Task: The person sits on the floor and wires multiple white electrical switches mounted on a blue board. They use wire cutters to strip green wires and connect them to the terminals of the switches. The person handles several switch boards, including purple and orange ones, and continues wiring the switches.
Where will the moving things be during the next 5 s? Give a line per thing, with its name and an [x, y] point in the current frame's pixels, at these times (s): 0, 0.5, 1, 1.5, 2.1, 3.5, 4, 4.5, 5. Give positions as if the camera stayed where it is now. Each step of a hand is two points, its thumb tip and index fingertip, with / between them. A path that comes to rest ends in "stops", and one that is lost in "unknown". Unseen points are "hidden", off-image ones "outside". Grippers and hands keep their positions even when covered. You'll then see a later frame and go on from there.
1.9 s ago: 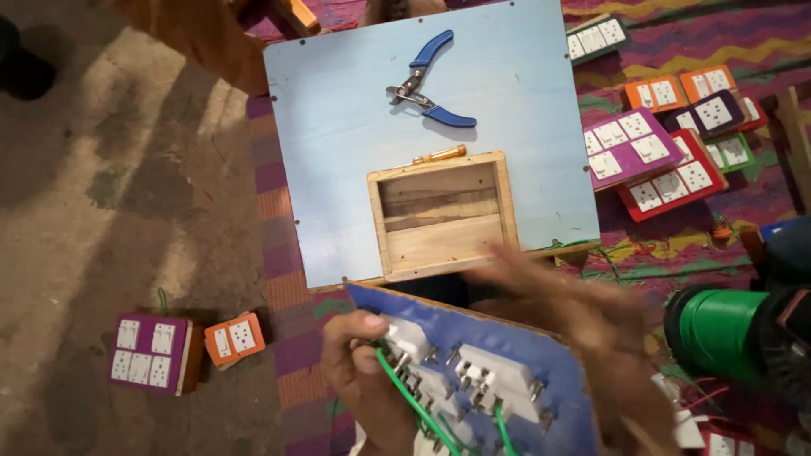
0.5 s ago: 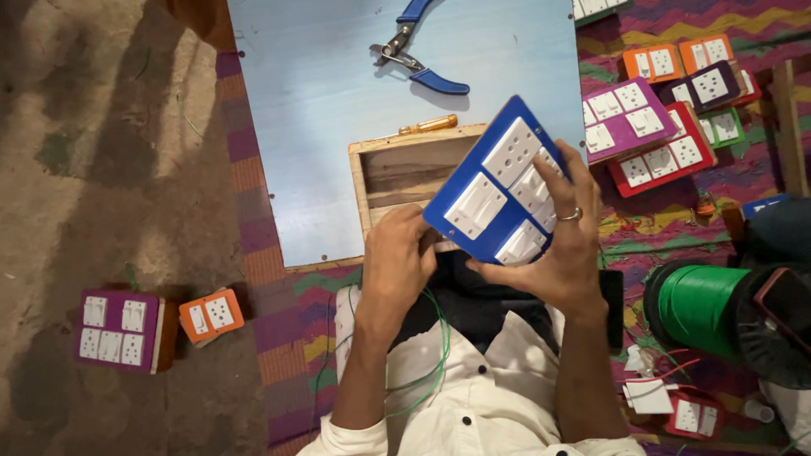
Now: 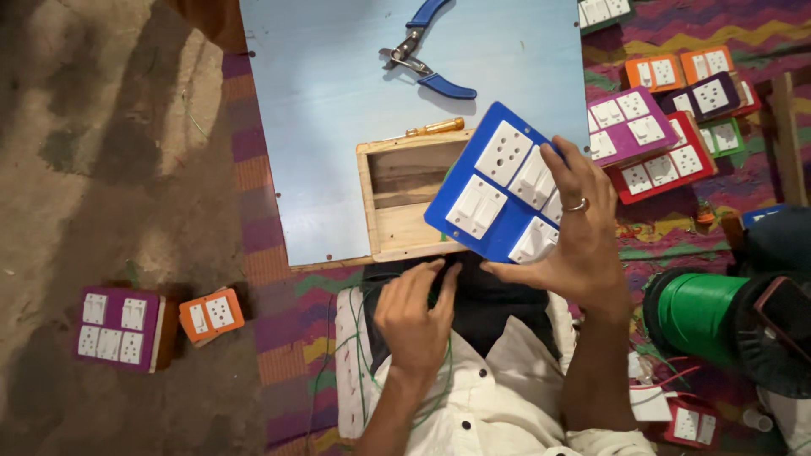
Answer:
blue switch board: [507, 193] [460, 196] [423, 195] [440, 177] [435, 167] [85, 345] [85, 325] stops
open wooden box: [418, 195] [418, 195] [418, 195] hidden hidden [138, 325] [139, 310] stops
purple switch board: [626, 128] [626, 128] [626, 128] [619, 121] [734, 177] [398, 186] [393, 185] [389, 186] [401, 203]
wooden box with orange sides: hidden hidden hidden [602, 159] [648, 195] [458, 157] [455, 153] [454, 153] [476, 185]
looped green wire: [449, 361] [447, 365] [437, 370] [427, 317] stops
left hand: [451, 267]/[439, 261] [443, 268]/[436, 262] [440, 304]/[435, 301] [507, 257]/[477, 129] [481, 235]/[484, 120] [59, 327]/[29, 365] [173, 311]/[122, 340] [237, 318]/[168, 329] [301, 289]/[282, 286]
right hand: [489, 267]/[550, 148] [466, 285]/[473, 147] [439, 281]/[412, 158] [630, 122]/[628, 126] [741, 225]/[733, 201] [409, 249]/[421, 214] [407, 249]/[422, 214] [404, 249]/[418, 213] [401, 256]/[409, 221]

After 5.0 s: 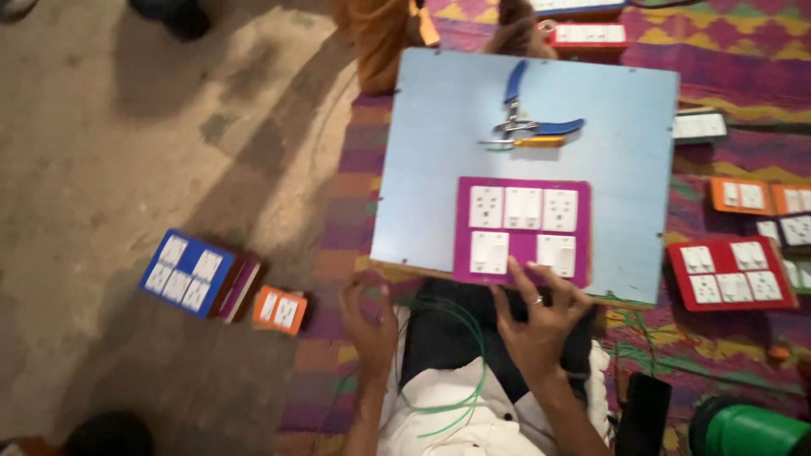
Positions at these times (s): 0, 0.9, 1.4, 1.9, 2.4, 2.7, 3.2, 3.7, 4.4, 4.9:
purple switch board: [522, 232] [578, 242] [578, 242] [578, 242] [578, 242] [578, 242] [579, 240] [572, 232] [572, 224] [571, 224]
wooden box with orange sides: [588, 238] [547, 262] stops
left hand: [386, 290]/[371, 282] [389, 218]/[377, 222] [386, 204]/[377, 206] [381, 229]/[376, 227] [369, 343]/[367, 337] [400, 328]/[401, 319] [518, 279]/[513, 219] [501, 281]/[492, 243] [505, 208]/[490, 170] [499, 219]/[497, 187]
right hand: [490, 286]/[512, 256] [636, 238]/[644, 229] [632, 217]/[640, 208] [636, 211]/[645, 199] [592, 332]/[593, 314] [641, 320]/[648, 300] [553, 297]/[619, 251] [570, 300]/[615, 244] [617, 185]/[627, 204] [629, 189]/[632, 177]

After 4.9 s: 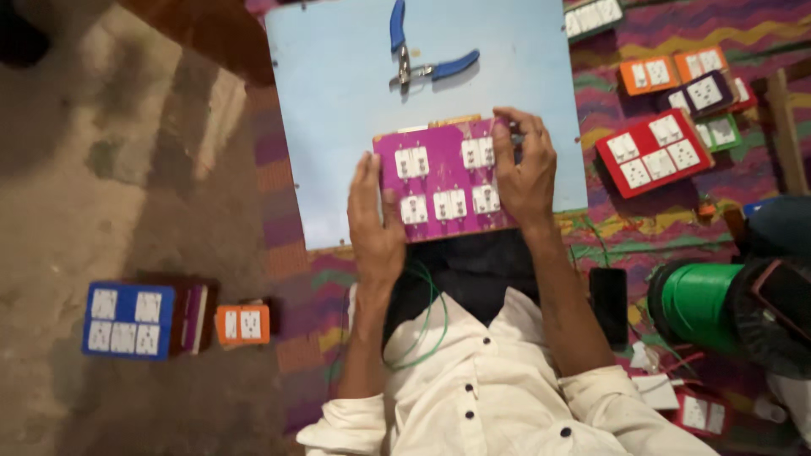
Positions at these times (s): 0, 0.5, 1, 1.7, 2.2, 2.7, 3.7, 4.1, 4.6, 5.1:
purple switch board: [446, 181] [435, 188] [436, 185] [383, 147] [381, 153] [394, 160] stops
left hand: [389, 191]/[374, 159] [418, 331]/[417, 318] [421, 234]/[378, 206] [377, 185]/[357, 185] [378, 184]/[362, 189] [389, 184]/[371, 188] stops
right hand: [498, 118]/[498, 104] [492, 128]/[489, 109] [468, 176]/[503, 112] [485, 225]/[467, 222] [502, 226]/[478, 219] [444, 141]/[450, 130] [424, 130]/[444, 122] [422, 124]/[445, 127] [420, 123]/[454, 147] [445, 132]/[436, 122]

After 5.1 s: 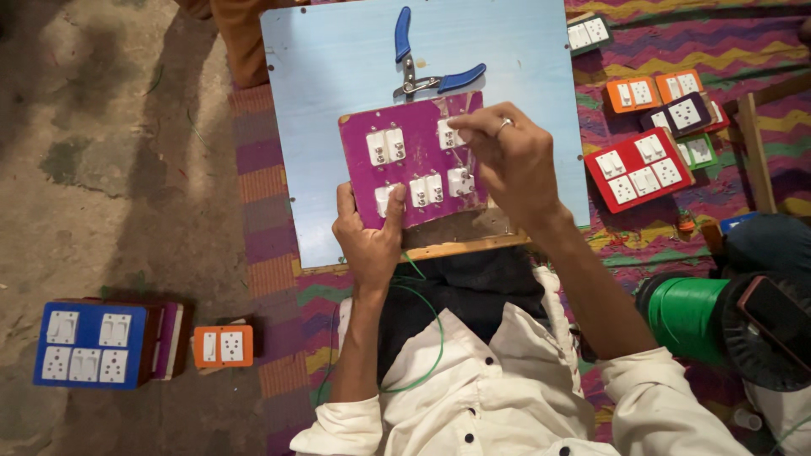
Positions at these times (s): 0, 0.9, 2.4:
right hand: [462, 133]/[453, 123] [450, 137]/[461, 133] [509, 223]/[516, 225]

